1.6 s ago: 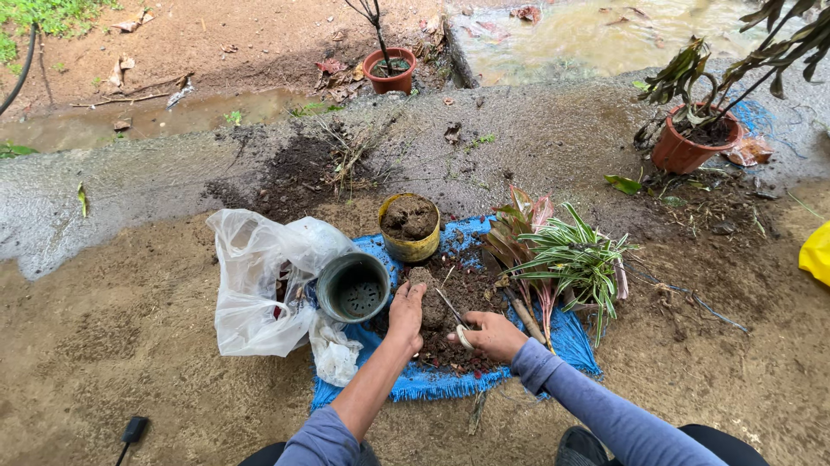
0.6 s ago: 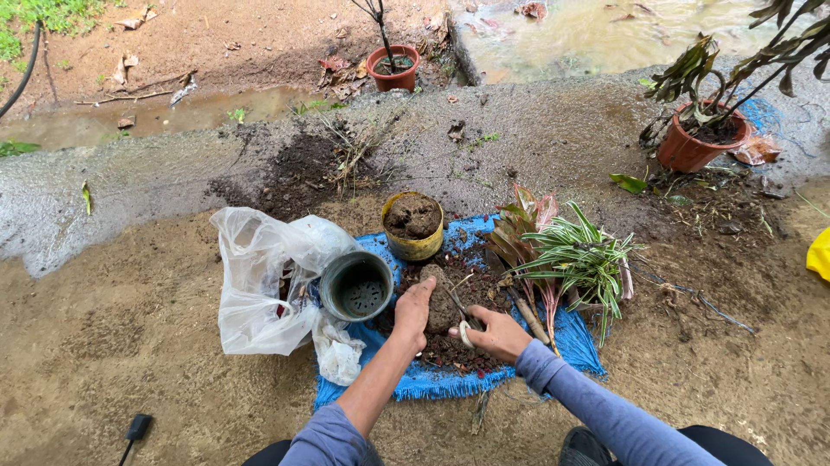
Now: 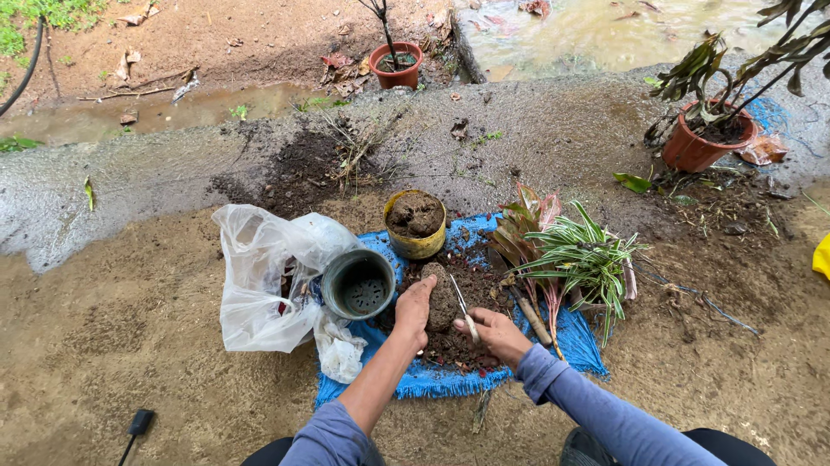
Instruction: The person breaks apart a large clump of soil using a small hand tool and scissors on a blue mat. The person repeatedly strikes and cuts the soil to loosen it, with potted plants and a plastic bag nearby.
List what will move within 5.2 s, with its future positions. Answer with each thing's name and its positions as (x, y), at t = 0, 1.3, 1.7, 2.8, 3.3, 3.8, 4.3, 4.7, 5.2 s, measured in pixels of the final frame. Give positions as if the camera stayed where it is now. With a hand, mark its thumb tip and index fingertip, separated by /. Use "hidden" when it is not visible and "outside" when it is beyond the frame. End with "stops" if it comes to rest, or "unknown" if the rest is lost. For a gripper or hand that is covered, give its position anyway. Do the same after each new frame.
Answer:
large brown soil clump: (440, 296) (446, 300) (447, 295) (440, 310) (441, 303) (430, 294) (428, 285) (429, 283) (420, 281)
left hand: (431, 281)/(435, 279) (451, 287)/(441, 277) (458, 286)/(443, 274) (445, 295)/(440, 282) (440, 295)/(439, 284) (407, 266)/(414, 276) (420, 272)/(402, 273) (422, 272)/(406, 271) (412, 267)/(390, 277)
right hand: (458, 322)/(463, 331) (467, 324)/(468, 309) (466, 331)/(470, 306) (465, 326)/(466, 314) (468, 333)/(479, 302) (477, 324)/(479, 322) (470, 315)/(470, 325) (462, 322)/(479, 309) (461, 323)/(465, 327)

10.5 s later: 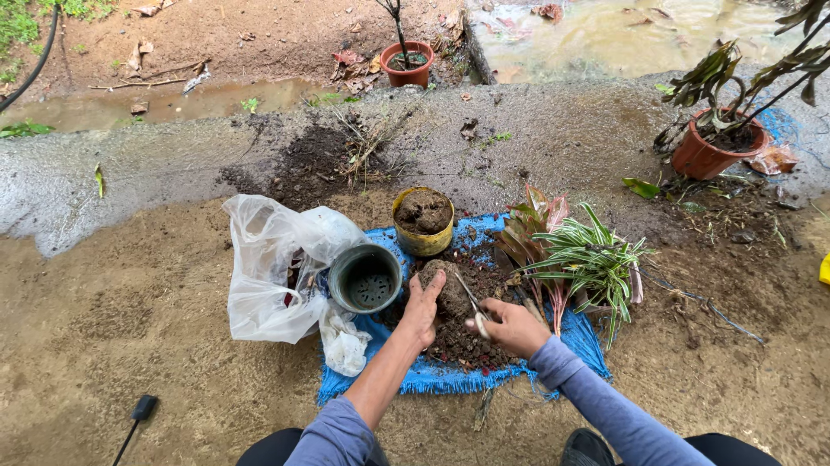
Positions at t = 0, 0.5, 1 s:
scissors with white handles: (473, 307) (491, 305) (483, 304)
large brown soil clump: (444, 286) (454, 285) (463, 288)
left hand: (444, 274)/(417, 274) (462, 304)/(450, 267) (453, 283)/(458, 271)
right hand: (467, 324)/(477, 313) (486, 307)/(487, 323) (475, 308)/(476, 304)

